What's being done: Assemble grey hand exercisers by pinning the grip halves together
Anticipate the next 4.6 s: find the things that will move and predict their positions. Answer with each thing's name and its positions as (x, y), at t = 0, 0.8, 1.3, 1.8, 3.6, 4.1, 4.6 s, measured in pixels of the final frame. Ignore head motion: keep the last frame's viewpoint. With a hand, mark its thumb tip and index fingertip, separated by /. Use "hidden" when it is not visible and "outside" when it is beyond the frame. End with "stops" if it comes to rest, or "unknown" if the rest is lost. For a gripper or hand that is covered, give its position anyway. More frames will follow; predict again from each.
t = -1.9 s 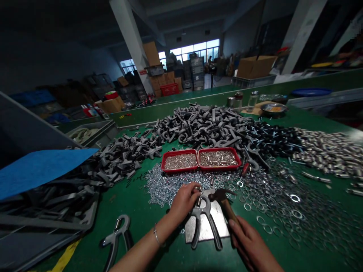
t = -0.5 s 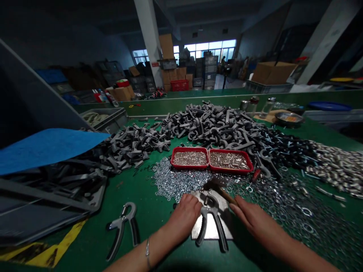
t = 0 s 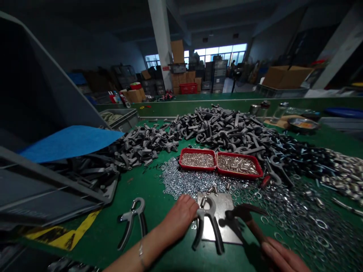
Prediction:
wooden-handled claw hammer: (254, 228) hidden hidden (273, 232) stops
steel coil spring: hidden hidden (235, 191) (215, 226) (215, 235) (221, 225) (225, 216)
left hand: (195, 214)/(195, 212) (173, 203)/(177, 203) (175, 196)/(178, 197) (175, 199)/(179, 199) (213, 238)/(208, 237) (161, 175)/(167, 172) (147, 165)/(150, 166)
right hand: (259, 255)/(256, 246) (234, 191)/(226, 190) (237, 191)/(233, 190) (222, 225)/(218, 228) (219, 237)/(213, 230) unknown

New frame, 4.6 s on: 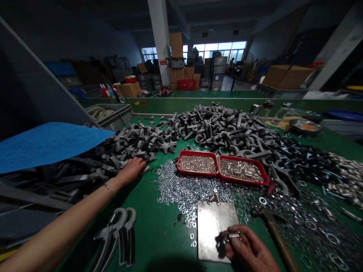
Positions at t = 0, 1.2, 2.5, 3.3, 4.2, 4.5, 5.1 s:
steel coil spring: (234, 236) (244, 263) (217, 234) (200, 219) (209, 221) (210, 221) (207, 224)
grey grip half with adjuster housing: (142, 167) outside (224, 256) (209, 231) (219, 244) (219, 246) (214, 246)
black-knobbed adjusting screw: hidden hidden hidden (294, 181) (232, 246) (232, 248) (228, 254)
left hand: (141, 169)/(145, 170) outside (234, 254)/(233, 250) (220, 226)/(222, 232) (226, 236)/(229, 244) (228, 239)/(231, 248) (224, 243)/(221, 249)
right hand: (235, 237)/(229, 231) outside outside (292, 177)/(296, 174) outside/(241, 257) outside/(244, 268) outside/(230, 271)

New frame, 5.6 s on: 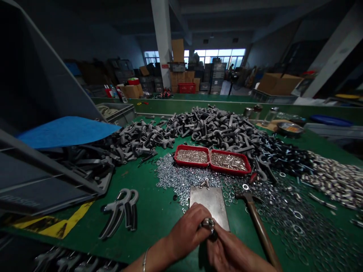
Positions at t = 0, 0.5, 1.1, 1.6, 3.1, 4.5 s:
wooden-handled claw hammer: (258, 225) (258, 225) (258, 225) (258, 225) (258, 225) (243, 224)
steel coil spring: (208, 223) (201, 211) (213, 227) (205, 209) (215, 201) (215, 201)
grey grip half with adjuster housing: (202, 219) (203, 223) (206, 221) (208, 219) (200, 202) (206, 203)
black-knobbed adjusting screw: (213, 233) (212, 227) (218, 232) (216, 222) (208, 212) (208, 212)
left hand: (211, 222)/(210, 225) (208, 214)/(208, 220) (216, 223)/(217, 224) (210, 211)/(214, 214) (220, 159)/(218, 159) (208, 192)/(207, 196)
right hand: (214, 224)/(211, 258) (211, 236)/(211, 243) (218, 222)/(213, 251) (216, 226)/(216, 235) unknown

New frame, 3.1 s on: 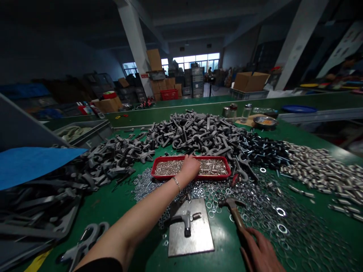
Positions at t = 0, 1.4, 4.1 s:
wooden-handled claw hammer: (241, 229) (225, 239) (229, 224)
steel coil spring: (196, 216) (196, 216) (216, 225)
grey grip half with adjuster housing: (183, 219) (188, 219) (203, 234)
left hand: (199, 167)/(197, 166) (187, 208)/(186, 212) (170, 152)/(174, 145)

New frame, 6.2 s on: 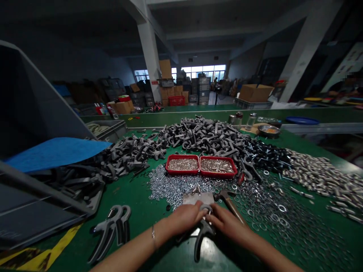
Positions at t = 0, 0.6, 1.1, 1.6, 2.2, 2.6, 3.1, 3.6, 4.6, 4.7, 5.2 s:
wooden-handled claw hammer: (234, 212) (234, 212) (234, 212) (234, 212) (234, 212) (233, 211) (231, 209) (230, 207) (214, 212) (221, 215) (230, 220)
steel coil spring: (209, 212) (203, 210) (203, 210) (203, 210) (203, 210) (203, 210) (203, 210) (204, 210) (204, 207) (204, 207) (199, 197)
grey grip half with adjuster housing: (202, 229) (199, 221) (199, 221) (199, 221) (198, 223) (200, 223) (202, 222) (202, 221) (200, 221) (201, 219) (193, 206)
grey hooked grip half: (201, 211) (190, 214) (190, 214) (190, 214) (197, 207) (202, 207) (200, 206) (199, 204) (196, 207) (197, 206) (204, 214)
left hand: (205, 215)/(202, 212) (204, 167)/(205, 169) (207, 166)/(208, 167) (191, 194)/(192, 196) (196, 206)/(194, 210) (200, 210)/(198, 214) (199, 213)/(199, 217) (199, 224)/(202, 213) (196, 228)/(190, 199) (196, 228)/(191, 200) (190, 214)/(190, 201)
right hand: (209, 212)/(207, 211) (214, 162)/(215, 163) (225, 172)/(223, 171) (213, 165)/(214, 167) (214, 163)/(216, 162) (211, 200)/(213, 203) (207, 202)/(207, 207) (233, 213)/(235, 213) (215, 220)/(214, 225) (223, 218)/(220, 225) (243, 195)/(241, 198)

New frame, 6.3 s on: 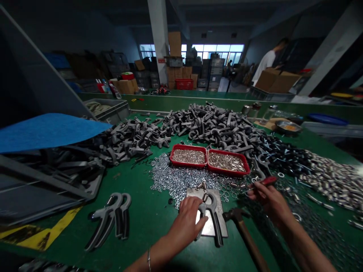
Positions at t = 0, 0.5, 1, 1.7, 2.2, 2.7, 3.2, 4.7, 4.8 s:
grey grip half with adjuster housing: (202, 212) (202, 211) (202, 212) (201, 212) (201, 212) (202, 213) (201, 211) (201, 219) (201, 219)
red-handled awl: (264, 183) (224, 192) (222, 197) (225, 192) (213, 195) (241, 181) hidden (250, 188) (250, 188)
left hand: (203, 218)/(205, 205) (203, 217)/(204, 204) (201, 218)/(200, 201) (202, 218)/(202, 202) (203, 218)/(203, 201) (204, 218)/(204, 201) (189, 155)/(188, 154) (205, 203)/(203, 206) (204, 203)/(203, 206)
right hand: (251, 184)/(251, 187) (219, 194)/(219, 195) (214, 200)/(218, 197) (218, 194)/(218, 196) (208, 200)/(209, 199) (238, 186)/(232, 190) (235, 172)/(232, 173) (208, 171)/(210, 173) (217, 187)/(218, 189)

